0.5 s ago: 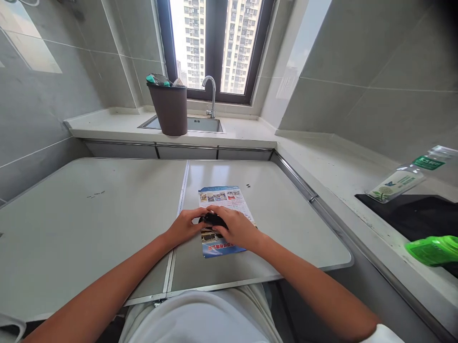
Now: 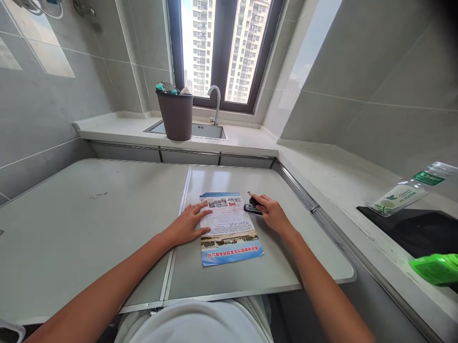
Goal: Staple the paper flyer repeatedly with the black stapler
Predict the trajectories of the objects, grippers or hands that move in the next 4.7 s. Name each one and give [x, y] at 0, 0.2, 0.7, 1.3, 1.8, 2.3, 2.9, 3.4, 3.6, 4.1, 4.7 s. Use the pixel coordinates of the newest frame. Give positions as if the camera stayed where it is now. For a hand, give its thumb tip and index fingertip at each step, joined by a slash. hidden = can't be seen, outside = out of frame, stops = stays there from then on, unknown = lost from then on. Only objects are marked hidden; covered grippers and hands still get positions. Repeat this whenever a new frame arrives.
black stapler: [255, 207] [257, 207] [254, 212] [250, 213] [248, 214] [248, 213] [238, 211] [247, 223] [256, 226] stops
printed paper flyer: [228, 227] [229, 226] [228, 228] [225, 232] [225, 232] [225, 232] [225, 232] [246, 230] [255, 233] [256, 232] [208, 227]
left hand: [209, 229]/[213, 213] [209, 232]/[213, 216] [207, 233]/[213, 218] [208, 237]/[214, 222] [208, 237]/[215, 222] [208, 237]/[214, 222] [206, 227]/[212, 212] [202, 215]/[205, 212] [203, 217]/[206, 214] [200, 214]/[204, 212] [186, 196]/[189, 198]
right hand: [260, 205]/[249, 195] [261, 208]/[251, 198] [255, 213]/[244, 205] [250, 216]/[240, 208] [250, 216]/[239, 209] [249, 218]/[240, 208] [239, 213]/[241, 210] [245, 228]/[243, 222] [255, 230]/[253, 223] [247, 202]/[247, 191] [204, 198]/[206, 187]

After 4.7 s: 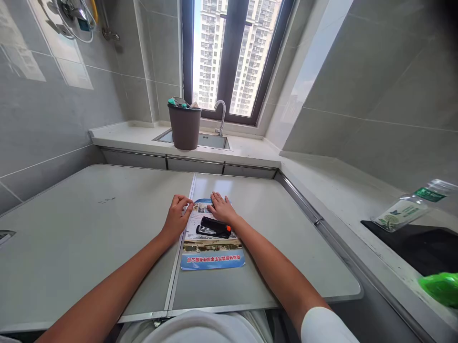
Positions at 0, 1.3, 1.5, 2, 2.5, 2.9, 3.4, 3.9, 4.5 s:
black stapler: [214, 228] [214, 228] [240, 234] [231, 232] [234, 234] [234, 234] [232, 233] [223, 225] [224, 227]
printed paper flyer: [212, 235] [241, 242] [241, 242] [235, 241] [234, 242] [234, 242] [234, 242] [230, 238] [231, 238]
left hand: [192, 204]/[195, 205] [212, 237]/[220, 229] [212, 237]/[218, 230] [206, 222]/[210, 217] [215, 200]/[218, 195] [205, 204]/[208, 200] [211, 220]/[219, 215] [212, 231]/[217, 226] [213, 232]/[214, 229]
right hand: [208, 206]/[211, 195] [257, 208]/[261, 215] [250, 239]/[246, 229] [235, 242]/[225, 229] [255, 205]/[250, 205] [253, 206]/[247, 203] [241, 245]/[235, 230] [226, 234]/[225, 224] [240, 229]/[234, 226]

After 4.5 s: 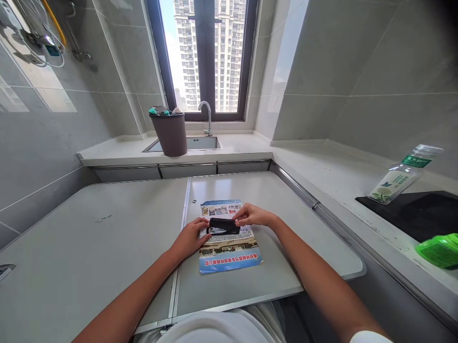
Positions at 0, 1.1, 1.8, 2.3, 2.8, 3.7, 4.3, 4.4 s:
black stapler: [223, 227] [226, 216] [219, 214] [222, 226] [224, 230] stops
left hand: [211, 234]/[212, 231] [211, 230]/[207, 210] [202, 222]/[206, 215] [198, 215]/[199, 210] [213, 236]/[215, 224] [198, 216]/[198, 219] [192, 214]/[201, 211] [190, 217]/[199, 216]
right hand: [236, 227]/[231, 224] [227, 222]/[223, 216] [231, 216]/[221, 212] [226, 232]/[224, 225] [215, 240]/[210, 228] [253, 199]/[254, 200] [253, 198]/[250, 192] [250, 197]/[247, 193]

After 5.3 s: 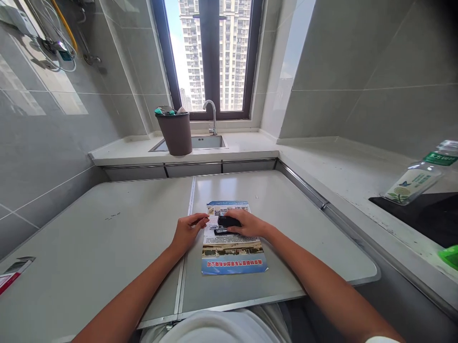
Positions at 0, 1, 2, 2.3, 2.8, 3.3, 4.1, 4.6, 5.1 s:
black stapler: [228, 224] [227, 227] [227, 227] [227, 227] [228, 226] [227, 227] [224, 232] [258, 203] [264, 214]
left hand: [208, 220]/[209, 217] [216, 232]/[215, 224] [214, 231]/[216, 231] [216, 232]/[215, 232] [216, 231]/[215, 230] [209, 233]/[212, 234] [213, 234]/[213, 226] [215, 238]/[217, 226] [215, 237]/[216, 226]
right hand: [227, 230]/[225, 222] [229, 233]/[225, 226] [229, 235]/[224, 226] [229, 234]/[224, 226] [229, 234]/[224, 226] [228, 235]/[223, 225] [222, 237]/[218, 228] [257, 206]/[256, 203] [261, 220]/[256, 214]

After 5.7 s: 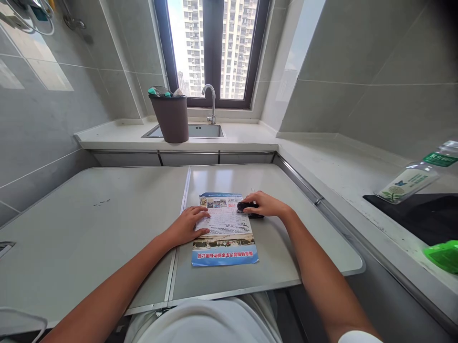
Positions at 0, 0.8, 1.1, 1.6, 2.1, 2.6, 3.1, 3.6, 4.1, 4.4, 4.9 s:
black stapler: [248, 209] [244, 207] [243, 208] [242, 208] [240, 209] [240, 211] [263, 207] [244, 196] [234, 217] [260, 217] [260, 219]
printed paper flyer: [223, 228] [223, 228] [223, 228] [223, 228] [223, 228] [223, 228] [223, 228] [230, 230] [241, 235] [263, 233] [264, 232]
left hand: [209, 230]/[211, 217] [209, 230]/[211, 218] [209, 230]/[211, 219] [209, 230]/[211, 219] [209, 230]/[211, 219] [209, 230]/[211, 219] [210, 231]/[214, 219] [210, 233]/[214, 216] [210, 227]/[213, 213] [206, 222]/[211, 214] [181, 205]/[176, 197]
right hand: [244, 213]/[242, 209] [243, 211]/[239, 206] [243, 211]/[238, 206] [242, 211]/[239, 207] [243, 212]/[242, 210] [243, 216]/[241, 212] [263, 214]/[262, 210] [245, 202]/[249, 201] [241, 227]/[232, 216] [266, 232]/[258, 220] [266, 186]/[268, 194]

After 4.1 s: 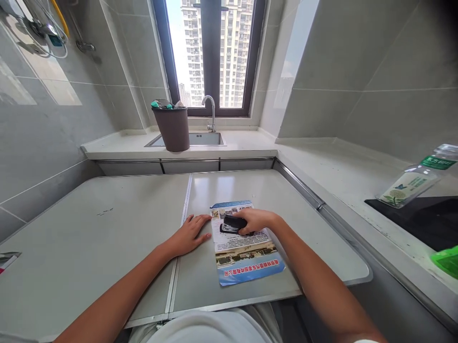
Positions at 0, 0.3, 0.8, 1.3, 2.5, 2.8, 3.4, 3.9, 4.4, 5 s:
black stapler: [234, 224] [260, 224] stops
printed paper flyer: [243, 242] [266, 240] [266, 239] [266, 239] [266, 239] [266, 239] [254, 240] [207, 248] [213, 247] [235, 242]
left hand: [211, 234]/[214, 220] [208, 229]/[213, 221] [182, 212]/[178, 204] unknown
right hand: [243, 234]/[234, 223] [268, 239]/[259, 227] [266, 192]/[269, 200] [265, 194]/[266, 201] [254, 198]/[252, 200] [252, 198]/[249, 196] [243, 196]/[240, 193] [206, 199]/[202, 194] [212, 200]/[210, 192] [229, 197]/[227, 194]

